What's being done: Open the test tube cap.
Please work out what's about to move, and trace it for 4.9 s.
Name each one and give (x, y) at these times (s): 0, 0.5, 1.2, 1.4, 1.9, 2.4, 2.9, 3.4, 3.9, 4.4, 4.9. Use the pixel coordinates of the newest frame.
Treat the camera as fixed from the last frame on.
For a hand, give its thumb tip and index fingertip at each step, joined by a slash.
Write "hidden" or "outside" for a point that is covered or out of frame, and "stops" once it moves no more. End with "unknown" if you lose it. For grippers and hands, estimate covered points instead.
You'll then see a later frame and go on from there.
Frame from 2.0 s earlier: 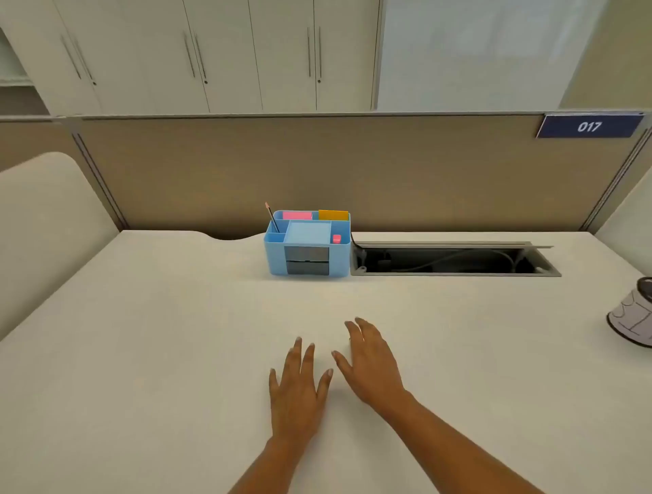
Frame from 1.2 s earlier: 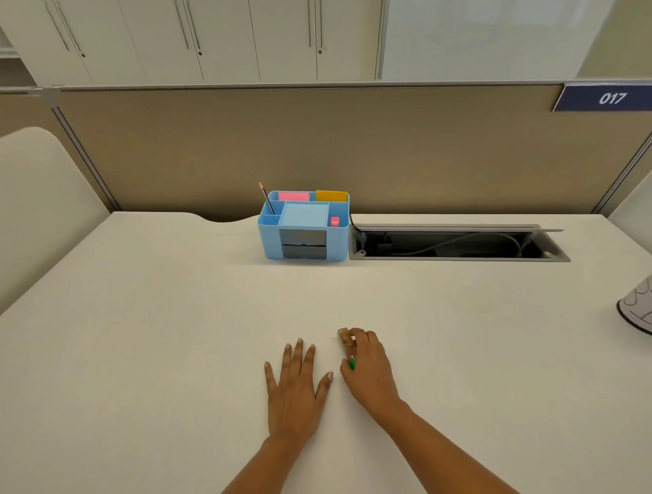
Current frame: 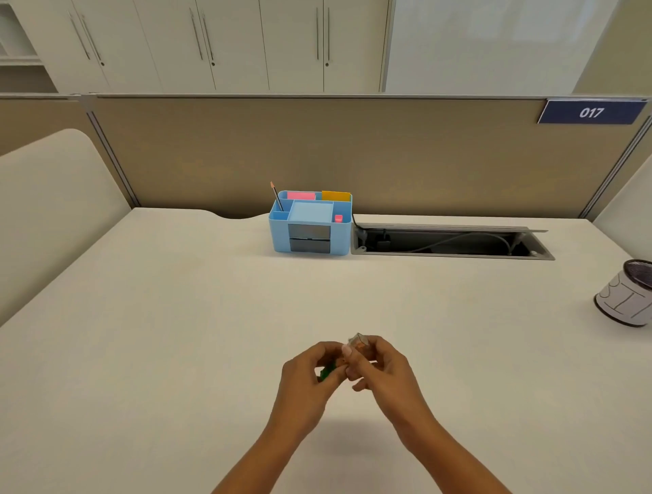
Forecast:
clear test tube: (351, 347) (341, 360) (334, 373) (336, 384) (344, 394) (340, 385) (337, 377) (333, 369) (332, 372) hidden hidden
green cap: (327, 373) (321, 355) (355, 356) (351, 357) (359, 367) (354, 365) (357, 369) (353, 345) (347, 346) (350, 359) (352, 363)
left hand: (351, 359)/(353, 348) (338, 371)/(326, 340) (352, 369)/(349, 341) (352, 376)/(358, 357) (366, 382)/(366, 393) (351, 380)/(345, 388) (348, 379)/(343, 395) (359, 356)/(349, 347) (341, 353)/(337, 368) (342, 358)/(334, 383) (345, 372)/(339, 388)
right hand: (344, 344)/(345, 341) (345, 364)/(344, 366) (335, 354)/(346, 352) (332, 354)/(345, 355) (330, 359)/(375, 384) (329, 357)/(373, 381) (336, 357)/(371, 379) (336, 343)/(346, 353) (323, 352)/(338, 349) (325, 359)/(371, 378) (322, 359)/(371, 380)

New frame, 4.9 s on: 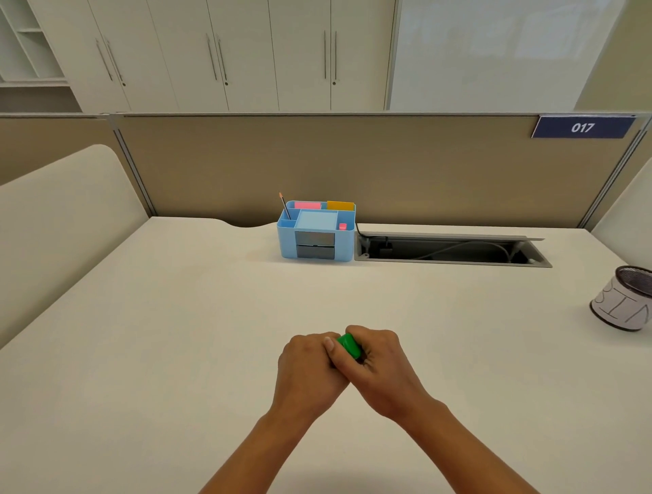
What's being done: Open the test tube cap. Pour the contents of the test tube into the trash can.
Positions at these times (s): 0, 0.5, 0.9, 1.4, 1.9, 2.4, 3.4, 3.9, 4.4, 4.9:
clear test tube: hidden hidden hidden hidden hidden (327, 350) (328, 353) (327, 353) (327, 372) (325, 378)
green cap: (350, 346) (354, 355) (359, 358) (352, 349) (348, 347) (340, 342) (349, 336) (364, 347) (363, 380) (363, 380)
left hand: (345, 356)/(339, 370) (353, 370)/(344, 386) (360, 375)/(342, 382) (345, 358)/(341, 375) (347, 360)/(339, 374) (343, 350)/(339, 366) (351, 353)/(339, 361) (339, 361)/(342, 353) (339, 378)/(337, 367) (336, 384)/(334, 374)
right hand: (323, 341)/(366, 360) (329, 346)/(366, 362) (333, 346)/(363, 362) (333, 335)/(364, 355) (321, 345)/(357, 351) (326, 355)/(318, 324) (344, 350)/(345, 327) (355, 358)/(358, 340) (359, 391)/(358, 377) (360, 393)/(363, 366)

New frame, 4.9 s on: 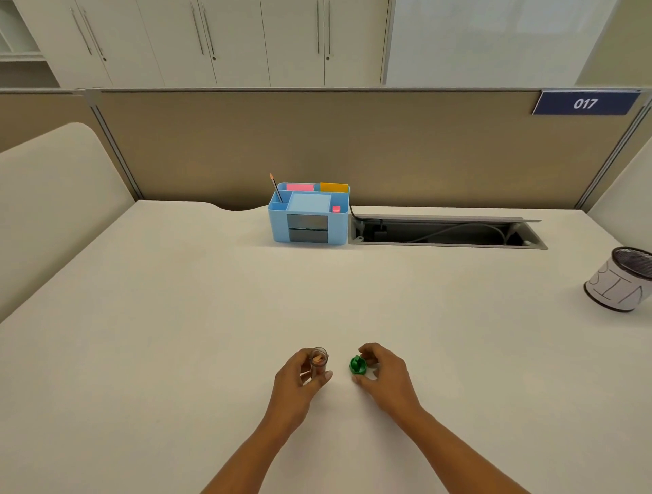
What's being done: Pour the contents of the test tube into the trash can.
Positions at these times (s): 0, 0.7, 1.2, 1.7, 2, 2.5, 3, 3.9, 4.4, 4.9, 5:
clear test tube: (318, 364) (350, 348) (457, 325) (513, 315) (516, 310) (515, 316) (439, 324) (343, 336) (356, 321) (380, 323) (388, 317)
small mesh trash can with white label: (619, 279) (619, 279) (619, 279) (638, 278) (634, 275) (625, 280) (507, 313) (400, 344) (398, 350) stops
left hand: (329, 369)/(327, 359) (359, 356)/(360, 347) (467, 336)/(464, 327) (524, 325)/(524, 315) (525, 320)/(525, 311) (526, 323)/(524, 314) (450, 332)/(447, 319) (356, 343)/(349, 328) (369, 330)/(361, 309) (392, 335)/(384, 307) (385, 329)/(376, 305)
right hand: (354, 377)/(357, 351) (379, 375)/(391, 344) (508, 338)/(523, 320) (599, 298)/outside (589, 287)/(650, 281) (591, 293)/(640, 286) (482, 333)/(512, 307) (375, 374)/(410, 331) (412, 324)/(415, 309) (390, 325)/(384, 308) (394, 321)/(392, 305)

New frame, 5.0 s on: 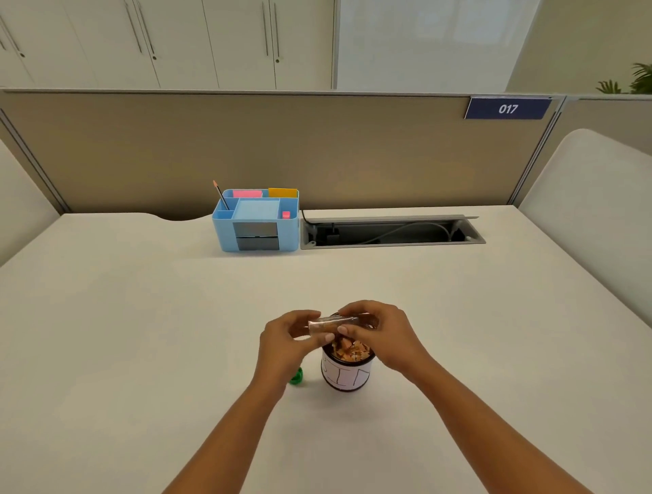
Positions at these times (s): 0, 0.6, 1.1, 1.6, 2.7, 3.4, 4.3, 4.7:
clear test tube: (334, 324) (343, 305) (330, 305) (321, 307) (329, 302) (336, 305) (346, 312) (347, 312)
left hand: (332, 336)/(322, 313) (348, 306)/(339, 284) (326, 299)/(316, 284) (310, 298)/(307, 297) (319, 289)/(319, 294) (328, 292)/(326, 296) (353, 320)/(338, 287) (354, 318)/(339, 289)
right hand: (339, 328)/(337, 311) (343, 326)/(344, 305) (346, 332)/(345, 304) (358, 315)/(357, 307) (346, 332)/(335, 298) (342, 333)/(331, 311) (361, 319)/(349, 296) (363, 318)/(343, 290)

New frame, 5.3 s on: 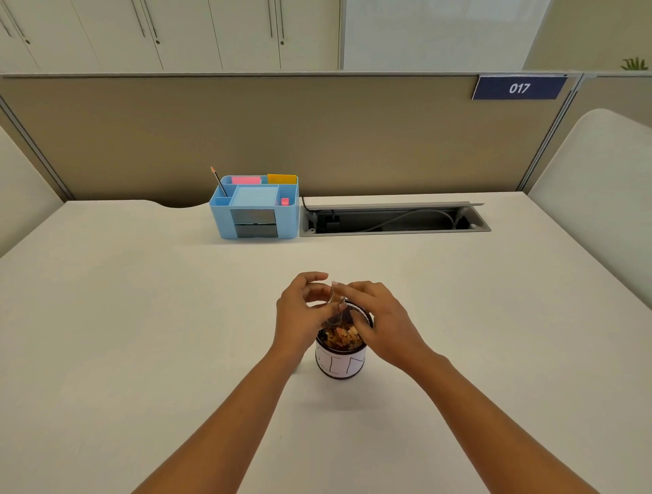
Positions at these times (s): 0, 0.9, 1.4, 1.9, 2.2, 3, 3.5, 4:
clear test tube: (337, 298) (326, 292) (326, 290) (332, 290) (330, 290) (324, 287) (336, 291) (329, 293)
left hand: (346, 304)/(329, 275) (311, 278)/(315, 284) (314, 276)/(316, 282) (323, 277)/(321, 280) (322, 277)/(319, 279) (315, 275)/(309, 276) (328, 276)/(321, 274) (322, 279)/(311, 275)
right hand: (353, 308)/(337, 270) (347, 318)/(337, 308) (333, 324)/(322, 283) (331, 320)/(325, 301) (333, 317)/(331, 311) (358, 313)/(343, 299) (335, 325)/(326, 280) (345, 321)/(322, 290)

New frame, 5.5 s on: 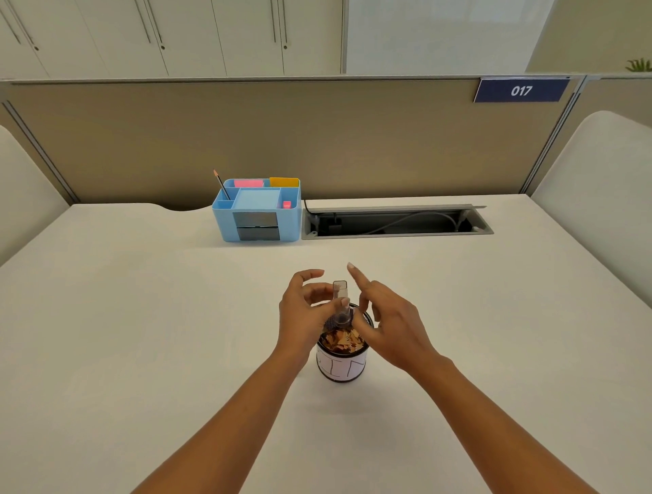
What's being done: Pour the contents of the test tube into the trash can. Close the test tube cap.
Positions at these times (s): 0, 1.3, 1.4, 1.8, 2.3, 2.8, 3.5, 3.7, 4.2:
clear test tube: (340, 300) (259, 330) (251, 336) (244, 350) (254, 349) (245, 344) (239, 344) (240, 344) (234, 345)
green cap: hidden hidden (284, 369) (285, 366) (287, 360) (271, 347) (254, 348) stops
left hand: (348, 297)/(325, 269) (247, 326)/(250, 328) (240, 332)/(242, 333) (232, 344)/(233, 348) (243, 342)/(245, 347) (230, 332)/(234, 337) (231, 330)/(234, 336) (232, 326)/(233, 338) (232, 322)/(225, 340)
right hand: (351, 309)/(349, 260) (281, 358)/(271, 350) (283, 365)/(273, 350) (289, 366)/(283, 343) (280, 364)/(281, 341) (270, 351)/(269, 327) (254, 355)/(258, 336) stops

